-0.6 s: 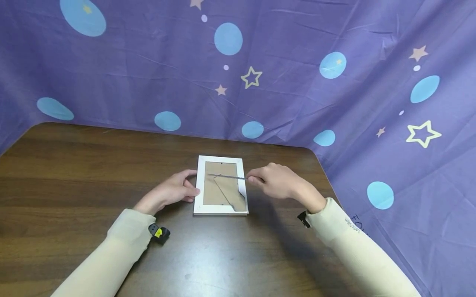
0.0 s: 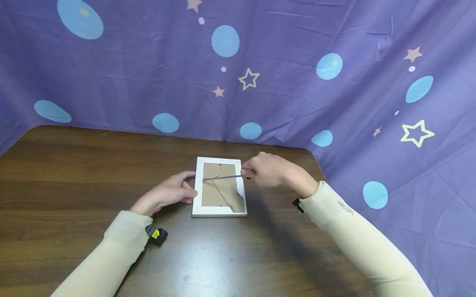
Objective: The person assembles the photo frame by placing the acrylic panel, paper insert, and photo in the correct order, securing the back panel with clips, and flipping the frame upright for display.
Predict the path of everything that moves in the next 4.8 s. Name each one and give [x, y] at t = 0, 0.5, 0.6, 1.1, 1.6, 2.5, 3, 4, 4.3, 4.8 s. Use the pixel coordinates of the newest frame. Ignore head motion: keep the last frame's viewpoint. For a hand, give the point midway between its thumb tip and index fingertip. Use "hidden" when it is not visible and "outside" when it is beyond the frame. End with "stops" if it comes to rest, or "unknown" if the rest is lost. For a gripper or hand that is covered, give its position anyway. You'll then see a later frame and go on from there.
screwdriver with black and yellow handle: [242, 176] [242, 175] [242, 175] [237, 173] [232, 162] [227, 159] [225, 158] [239, 165] [241, 166] [243, 171]
right hand: [242, 176] [238, 175] [238, 175] [233, 172] [227, 162] [221, 158] [221, 159] [236, 170] [239, 172] [241, 176]

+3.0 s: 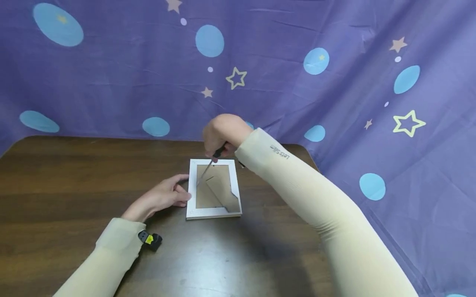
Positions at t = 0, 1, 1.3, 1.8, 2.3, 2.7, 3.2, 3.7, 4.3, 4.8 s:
screwdriver with black and yellow handle: [213, 159] [229, 166] [232, 167] [235, 171] [237, 175] [239, 179] [239, 180] [238, 182] [242, 172] [253, 180]
right hand: [210, 160] [227, 170] [230, 173] [233, 176] [235, 180] [234, 184] [235, 185] [234, 188] [243, 177] [254, 183]

